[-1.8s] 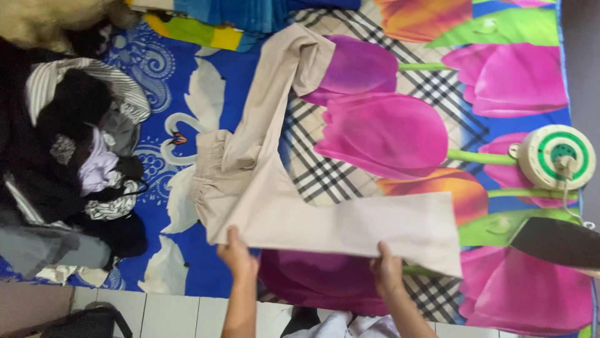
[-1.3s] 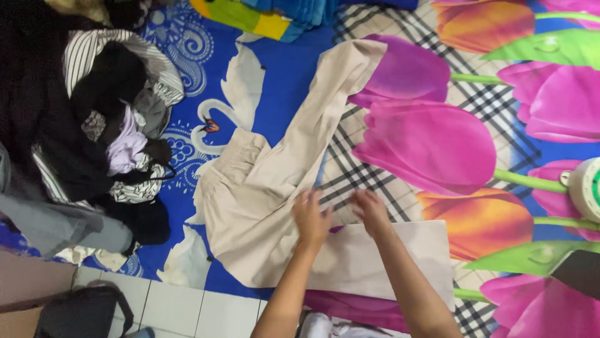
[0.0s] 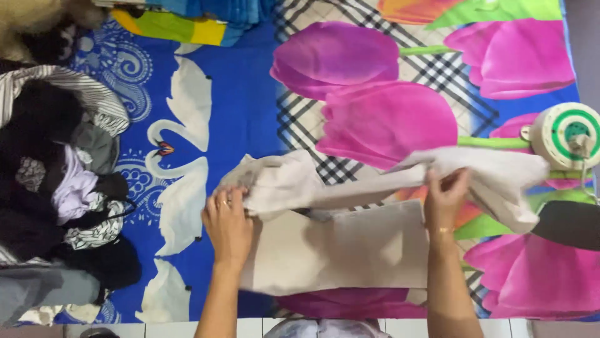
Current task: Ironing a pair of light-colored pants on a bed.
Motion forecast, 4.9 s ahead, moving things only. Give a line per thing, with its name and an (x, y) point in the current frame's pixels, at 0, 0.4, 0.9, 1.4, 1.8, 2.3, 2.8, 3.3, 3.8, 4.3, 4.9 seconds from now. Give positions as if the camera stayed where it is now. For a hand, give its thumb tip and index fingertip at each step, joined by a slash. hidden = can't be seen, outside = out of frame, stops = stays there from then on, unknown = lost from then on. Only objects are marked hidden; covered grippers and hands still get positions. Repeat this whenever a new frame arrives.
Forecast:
light beige pants: (314, 211) (333, 211) (330, 210) (341, 209) (300, 202) (305, 203) (265, 184) (266, 166) (280, 187) (275, 178) (275, 214)
left hand: (243, 215)/(243, 191) (320, 276)/(327, 250) (277, 209)/(270, 210) (258, 179)/(215, 181) (186, 215)/(136, 225) (259, 171)/(256, 162) (195, 150)/(187, 151) (296, 191)/(292, 185) (256, 197)/(255, 189) (236, 184)/(237, 176) (222, 184)/(224, 174)
right hand: (433, 170)/(445, 178) (420, 246)/(440, 244) (435, 245)/(446, 236) (352, 203)/(352, 187) (340, 201)/(328, 172) (274, 169)/(265, 149) (291, 149)/(300, 143) (346, 173)/(350, 158) (393, 188)/(401, 178) (471, 162)/(477, 163) (522, 109)/(523, 111)

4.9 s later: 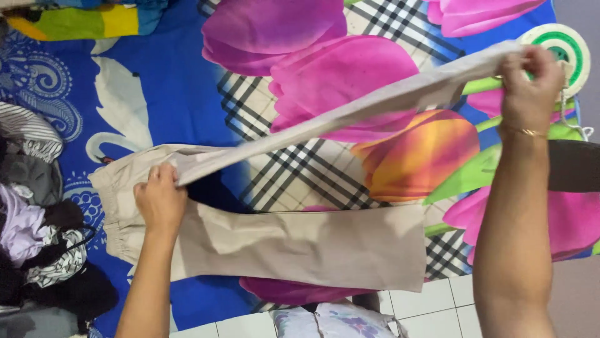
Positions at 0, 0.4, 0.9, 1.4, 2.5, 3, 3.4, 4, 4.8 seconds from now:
light beige pants: (225, 221) (269, 169) (266, 178) (267, 174) (290, 173) (298, 167) (293, 165) (286, 162) (309, 166)
left hand: (175, 186)/(174, 175) (274, 208)/(276, 188) (320, 183)/(322, 176) (338, 131)/(333, 112) (450, 108)/(440, 101) (461, 120)/(455, 119) (465, 115)/(458, 118) (440, 125)/(444, 116) (467, 122)/(473, 102)
right hand: (507, 58)/(509, 59) (456, 163)/(483, 155) (387, 167)/(388, 167) (424, 115)/(415, 102) (452, 192)/(442, 196) (442, 202)/(437, 206) (439, 206)/(434, 209) (440, 209)/(434, 214) (452, 217)/(452, 221)

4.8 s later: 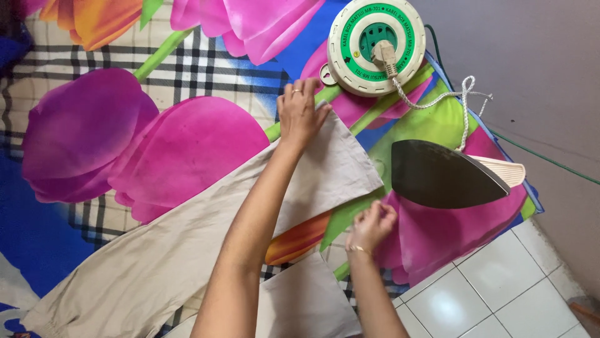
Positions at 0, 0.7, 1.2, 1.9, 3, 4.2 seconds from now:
light beige pants: (183, 253) (177, 262) (169, 282) (165, 282) (162, 274) (161, 263)
clothes iron: (453, 175) (447, 182) (314, 236) (307, 224) (293, 187) (297, 177)
left hand: (330, 109)/(322, 89) (325, 191)/(319, 176) (309, 228)/(299, 218) (304, 230)/(294, 222) (278, 184)/(264, 161) (276, 166)/(261, 149)
right hand: (375, 202)/(378, 205) (478, 151)/(474, 148) (361, 166)/(381, 151) (328, 186)/(349, 164) (331, 132)/(362, 131) (336, 134)/(365, 134)

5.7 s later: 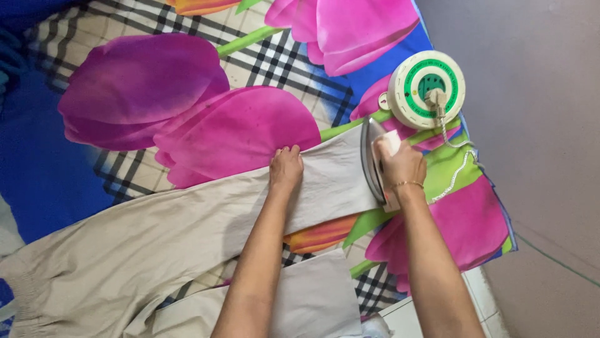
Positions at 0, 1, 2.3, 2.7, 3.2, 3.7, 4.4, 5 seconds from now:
clothes iron: (382, 164) (378, 171) (390, 189) (353, 164) (353, 151) (356, 148) (355, 139) (333, 146)
left hand: (299, 156)/(296, 153) (297, 153)/(292, 152) (295, 156)/(290, 153) (302, 188)/(296, 171) (314, 220)/(305, 196) (301, 218)/(304, 215) (298, 218)/(301, 216) (296, 221)/(297, 211)
right hand: (375, 143)/(397, 151) (373, 155)/(393, 165) (385, 177)/(408, 184) (345, 150)/(366, 153) (343, 139)/(367, 138) (343, 135)/(367, 135) (343, 122)/(366, 125) (317, 148)/(338, 140)

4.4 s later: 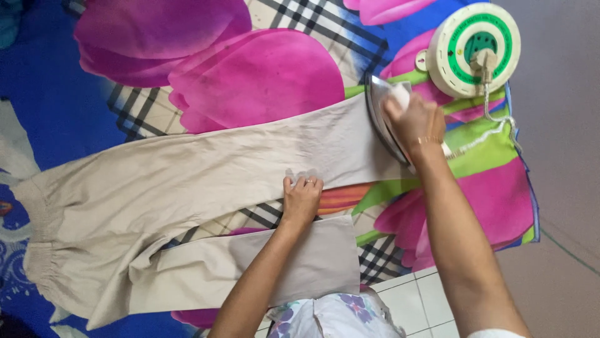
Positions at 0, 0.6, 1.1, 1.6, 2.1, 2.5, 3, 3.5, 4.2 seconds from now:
light beige pants: (202, 192) (201, 185) (205, 189) (197, 192) (197, 188) (192, 189) (191, 189) (181, 195) (164, 197)
clothes iron: (393, 120) (367, 123) (380, 167) (376, 172) (373, 145) (376, 146) (384, 149) (365, 129) (331, 127)
left hand: (314, 191)/(317, 189) (311, 193)/(313, 183) (306, 190)/(306, 184) (298, 187)/(301, 180) (295, 186)/(298, 182) (293, 186)/(297, 182) (292, 180)/(293, 167) (262, 129)/(255, 124) (244, 129)/(240, 125)
right hand: (385, 99)/(409, 107) (351, 122)/(375, 118) (372, 165)/(394, 158) (370, 161)/(393, 166) (368, 130)/(393, 132) (373, 126)/(397, 132) (376, 135)/(403, 132) (358, 134)/(377, 120) (326, 139)/(342, 124)

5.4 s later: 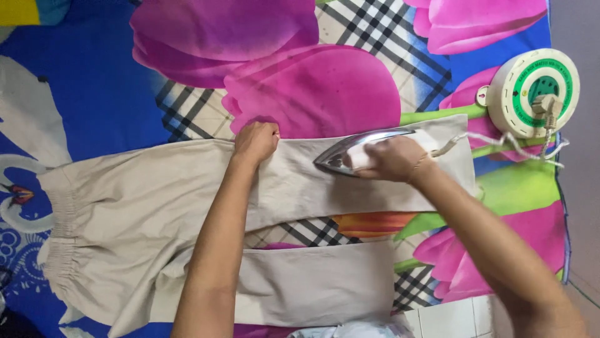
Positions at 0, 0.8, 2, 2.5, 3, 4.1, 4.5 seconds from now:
light beige pants: (206, 202) (254, 200) (237, 200) (238, 200) (239, 199) (246, 198) (244, 196)
clothes iron: (366, 156) (356, 150) (414, 161) (414, 181) (393, 193) (367, 179) (350, 156)
left hand: (275, 134)/(278, 133) (279, 138)/(275, 135) (319, 220)/(318, 201) (306, 213)/(306, 206) (273, 215)/(278, 205) (239, 223)/(240, 213) (239, 222)/(237, 213)
right hand: (359, 175)/(376, 157) (344, 168)/(360, 149) (406, 159)/(431, 149) (408, 170)/(433, 173) (388, 181)/(411, 187) (349, 183)/(367, 170) (327, 154)/(348, 141)

